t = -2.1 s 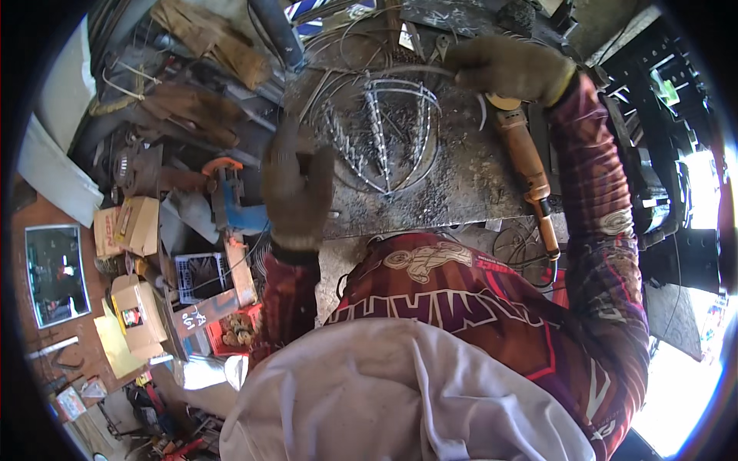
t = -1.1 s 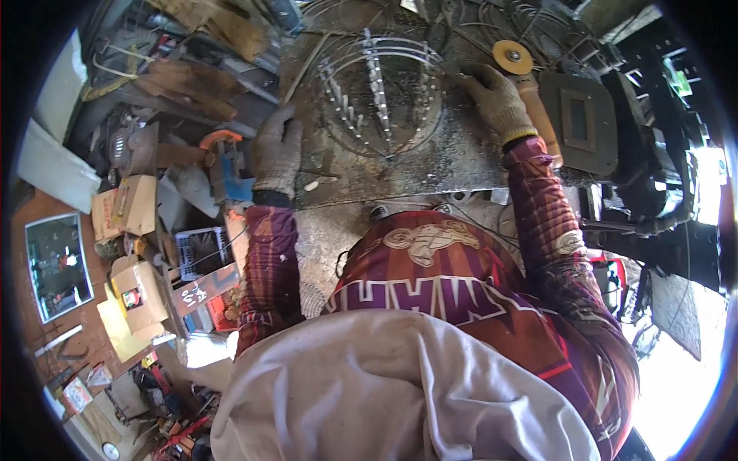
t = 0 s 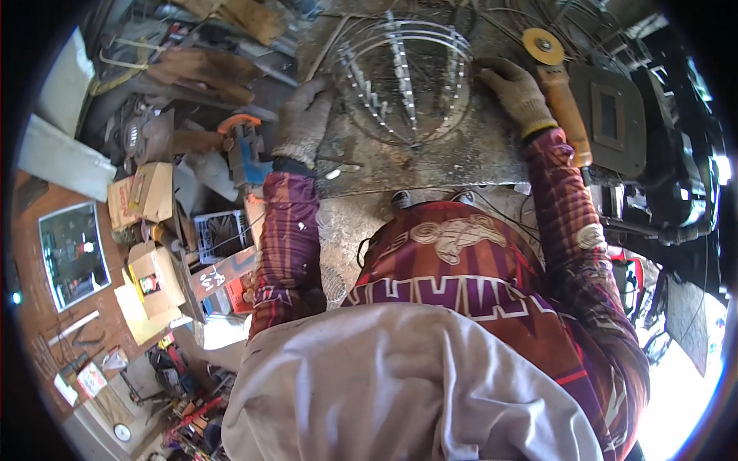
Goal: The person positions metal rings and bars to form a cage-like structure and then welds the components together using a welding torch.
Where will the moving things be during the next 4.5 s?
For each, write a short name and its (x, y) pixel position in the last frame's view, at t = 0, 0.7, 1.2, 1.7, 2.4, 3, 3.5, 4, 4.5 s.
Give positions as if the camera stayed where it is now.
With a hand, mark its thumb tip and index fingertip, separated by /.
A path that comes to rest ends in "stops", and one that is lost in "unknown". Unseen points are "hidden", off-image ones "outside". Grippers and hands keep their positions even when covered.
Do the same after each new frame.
curved metal rod: (401, 36) (397, 35) (400, 35) (403, 33) (441, 61) (467, 211) (448, 174) (395, 38) (397, 45)
left hand: (327, 91)/(323, 84) (344, 95)/(336, 89) (342, 93)/(333, 88) (334, 112)/(333, 97) (344, 138)/(360, 128) (306, 237)/(334, 228) (288, 196)/(316, 197) (337, 80)/(332, 64) (317, 98)/(312, 81)
right hand: (483, 73)/(479, 63) (474, 69)/(478, 61) (472, 68)/(476, 59) (493, 89)/(487, 81) (556, 95)/(523, 124) (584, 224)/(553, 248) (563, 182)/(538, 201) (461, 57)/(458, 48) (481, 71)/(483, 55)

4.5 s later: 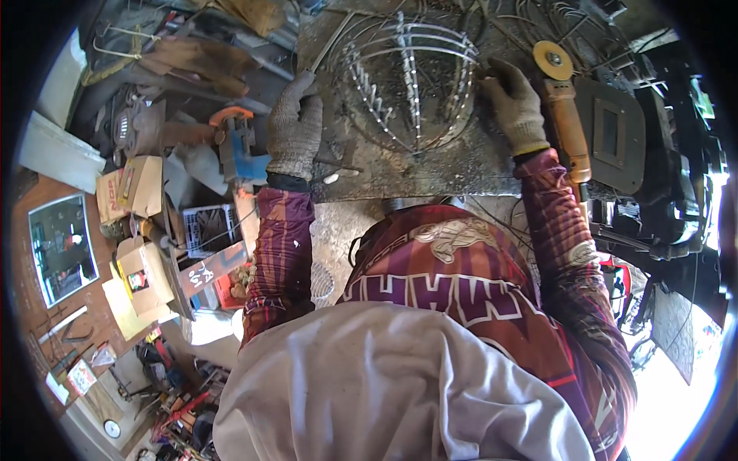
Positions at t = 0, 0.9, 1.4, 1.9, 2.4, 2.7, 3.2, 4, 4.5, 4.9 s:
left hand: (317, 98)/(312, 79) (333, 94)/(323, 82) (330, 99)/(323, 90) (334, 92)/(326, 82) (335, 94)/(330, 84) (321, 95)/(316, 82) (337, 93)/(324, 83) stops

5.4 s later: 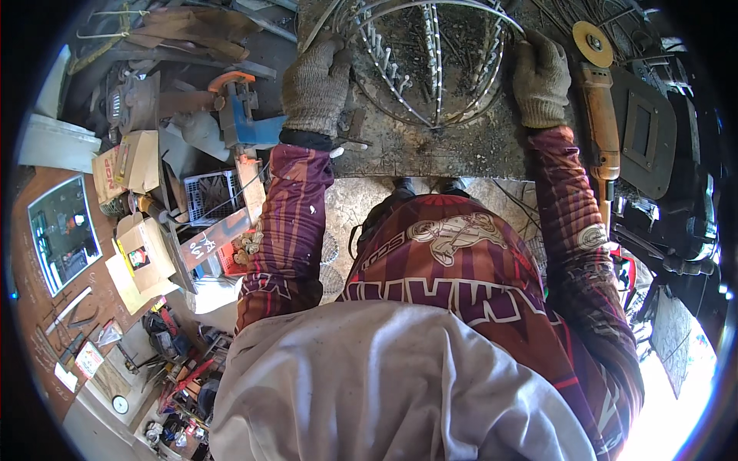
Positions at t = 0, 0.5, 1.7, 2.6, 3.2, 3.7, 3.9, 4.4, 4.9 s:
curved metal rod: (431, 2) (429, 2) (432, 2) outside (432, 2) (429, 2) (431, 7) (429, 19) (430, 20)
white chalk piece: (337, 152) (337, 152) (337, 152) (445, 97) (528, 69) (538, 68) (546, 66) (542, 53) hidden
right hand: (522, 42)/(524, 30) (523, 44)/(523, 30) (537, 51)/(558, 38) (344, 161)/(346, 148) (520, 77)/(518, 72) (540, 73)/(539, 68) (544, 72)/(546, 66) (548, 58)/(546, 54) (556, 54)/(547, 37)

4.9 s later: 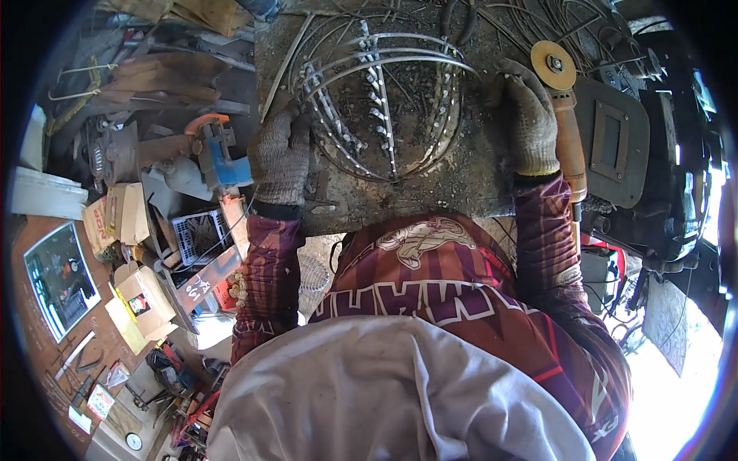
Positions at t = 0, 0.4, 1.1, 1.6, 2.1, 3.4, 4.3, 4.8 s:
right hand: (513, 82)/(503, 64) (472, 85)/(477, 68) (478, 82)/(476, 69) (476, 84)/(476, 72) (471, 85)/(475, 74) (464, 87)/(472, 79) (464, 89)/(472, 79) (499, 79)/(499, 49)

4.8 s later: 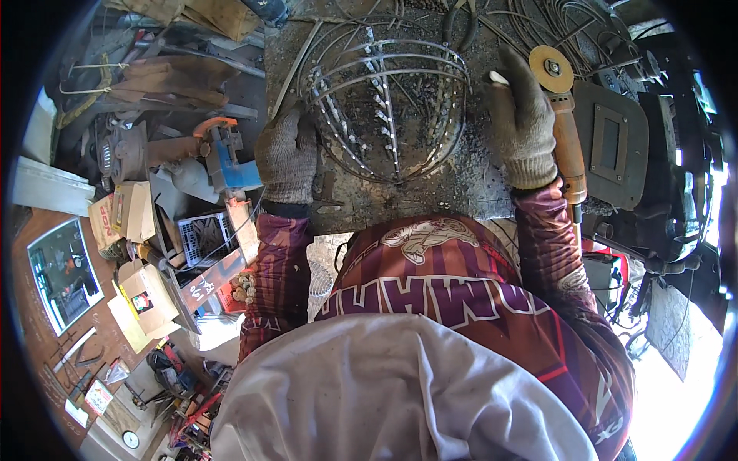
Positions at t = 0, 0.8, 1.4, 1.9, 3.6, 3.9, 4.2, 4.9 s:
white chalk piece: (498, 78) (390, 67) (389, 72) (393, 65) (490, 139) (495, 146) hidden hidden
left hand: (306, 118)/(298, 103) (310, 116)/(308, 104) (311, 116)/(306, 101) (311, 115)/(307, 102) (309, 117)/(302, 104) (301, 121)/(287, 107) (325, 100)/(312, 82) (328, 93)/(321, 77)
right hand: (499, 83)/(499, 55) (397, 65)/(389, 52) (396, 69)/(387, 58) (398, 64)/(392, 53) (497, 141)/(494, 127) (496, 151)/(499, 136) (487, 110)/(491, 97) (466, 93)/(468, 83)

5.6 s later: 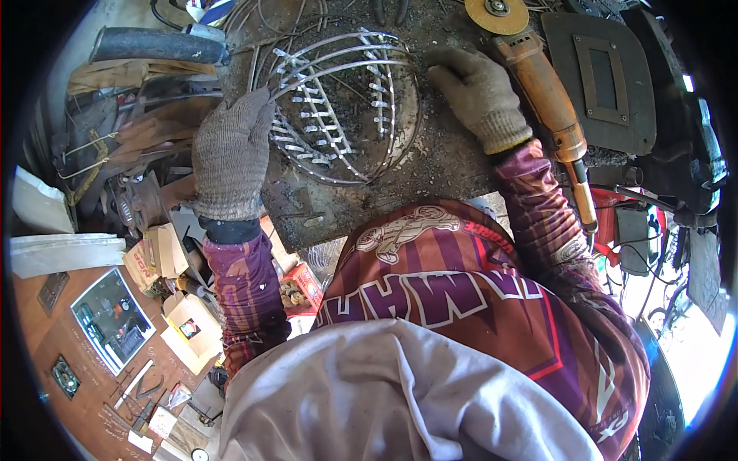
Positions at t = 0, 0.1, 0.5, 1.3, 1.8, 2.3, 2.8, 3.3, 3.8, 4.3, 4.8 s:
right hand: (436, 70)/(432, 56) (429, 76)/(425, 62) (419, 73)/(420, 60) (423, 73)/(421, 60) (422, 72)/(421, 59) (422, 71)/(425, 61) (423, 69)/(428, 58) (426, 70)/(429, 59) (427, 71)/(430, 60) (422, 67)/(421, 53) (414, 68)/(416, 53)

